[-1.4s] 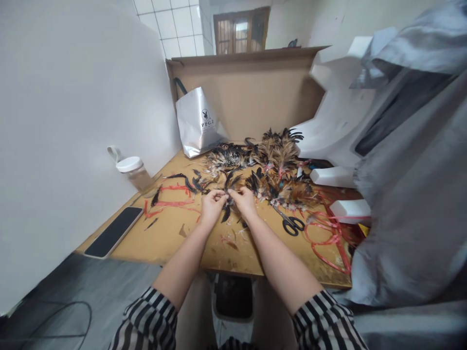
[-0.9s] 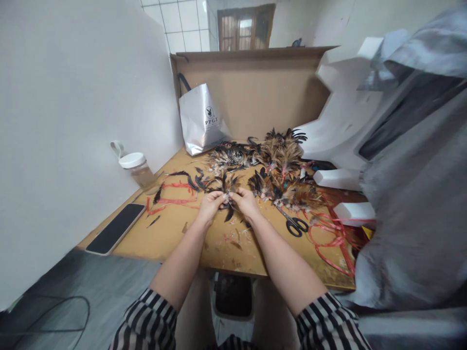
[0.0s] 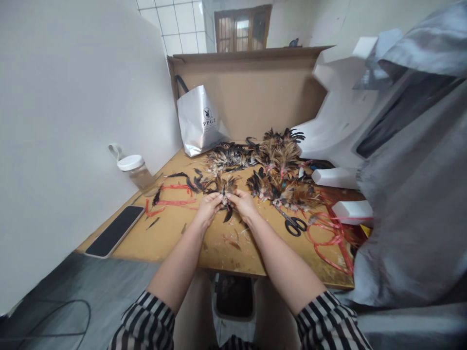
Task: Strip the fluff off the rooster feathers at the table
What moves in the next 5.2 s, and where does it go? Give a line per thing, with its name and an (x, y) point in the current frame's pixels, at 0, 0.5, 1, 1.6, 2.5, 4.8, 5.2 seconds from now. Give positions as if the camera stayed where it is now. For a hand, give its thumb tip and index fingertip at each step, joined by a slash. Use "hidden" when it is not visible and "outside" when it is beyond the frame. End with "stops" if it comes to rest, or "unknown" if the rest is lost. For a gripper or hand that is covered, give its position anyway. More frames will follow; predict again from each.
bunch of brown and black feathers: (225, 188) (225, 188) (225, 188) (223, 187) (228, 186) hidden (257, 180)

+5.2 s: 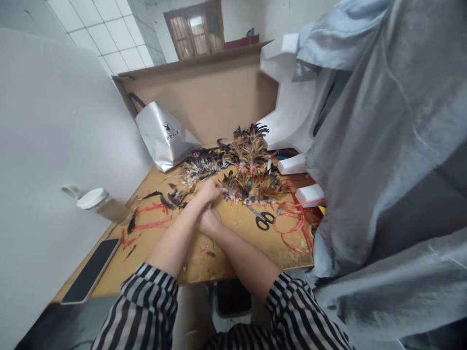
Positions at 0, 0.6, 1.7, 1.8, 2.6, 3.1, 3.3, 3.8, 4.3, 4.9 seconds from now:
bunch of dark rooster feathers: hidden (193, 211) (193, 211) (193, 211) (191, 203) (193, 199) (192, 199) (184, 198) (182, 198) (193, 200)
left hand: (225, 190)/(222, 190) (175, 205)/(179, 204) (174, 206)/(179, 207) (174, 206)/(179, 206) (185, 209)/(189, 205) (189, 210)/(190, 209) (188, 210)/(190, 210) (182, 206)/(185, 209) (180, 206)/(183, 208) (187, 210)/(191, 213)
right hand: (194, 216)/(192, 214) (206, 203)/(206, 204) (200, 219)/(196, 220) (201, 221)/(198, 223) (187, 203)/(192, 204) (188, 202)/(193, 202) (187, 203)/(193, 203) (192, 212)/(194, 212) (196, 216)/(198, 217) (190, 206)/(198, 208)

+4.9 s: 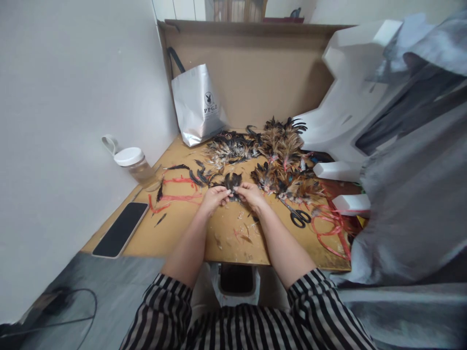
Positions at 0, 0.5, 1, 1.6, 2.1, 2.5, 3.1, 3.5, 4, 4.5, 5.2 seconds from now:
bunch of dark rooster feathers: (231, 182) (232, 183) (233, 184) (232, 183) (231, 183) (231, 183) (218, 178) (227, 181) (219, 178) stops
left hand: (230, 191)/(231, 194) (232, 193)/(231, 195) (231, 193)/(232, 196) (233, 195)/(233, 197) (233, 195)/(233, 197) (234, 196)/(234, 198) (222, 187)/(222, 190) (229, 194)/(228, 196) (222, 189)/(221, 191) stops
right hand: (235, 188)/(240, 191) (233, 189)/(238, 193) (234, 188)/(239, 192) (233, 190)/(238, 192) (233, 189)/(237, 192) (232, 190)/(236, 193) (234, 194)/(235, 196) (232, 194)/(229, 191) (228, 200)/(224, 194) (228, 196)/(228, 198) (231, 191)/(228, 192)

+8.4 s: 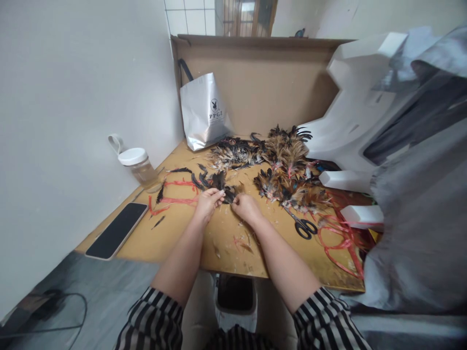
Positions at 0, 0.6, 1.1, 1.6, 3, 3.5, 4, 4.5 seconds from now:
bunch of dark rooster feathers: (219, 181) (219, 183) (227, 186) (231, 186) (211, 178) (223, 183) (226, 184) (228, 184)
right hand: (234, 204)/(235, 204) (232, 198)/(235, 201) (231, 198)/(234, 201) (231, 197)/(232, 196) (228, 207)/(228, 209) (232, 192)/(231, 194) (229, 195)/(228, 195) (230, 198)/(231, 196)

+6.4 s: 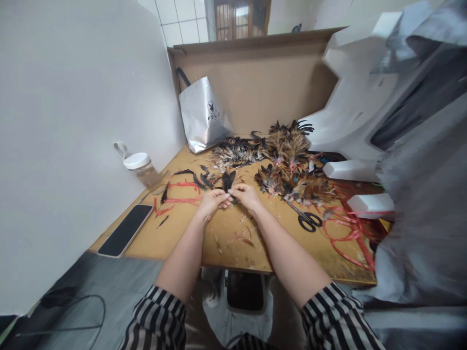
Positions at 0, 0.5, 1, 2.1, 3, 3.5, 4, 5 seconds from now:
bunch of dark rooster feathers: (228, 181) (206, 176) (218, 180) (224, 181) (210, 178) (214, 179) (223, 182) (222, 180)
left hand: (230, 196)/(229, 197) (214, 186)/(213, 187) (223, 192)/(223, 192) (227, 194)/(227, 195) (220, 188)/(219, 188) (221, 190)/(222, 190) (228, 195)/(229, 193) (225, 192)/(225, 192)
right hand: (229, 189)/(231, 192) (230, 199)/(232, 199) (231, 188)/(233, 191) (229, 190)/(230, 191) (232, 201)/(232, 202) (232, 187)/(232, 189) (229, 189)/(228, 190) (229, 190)/(229, 188)

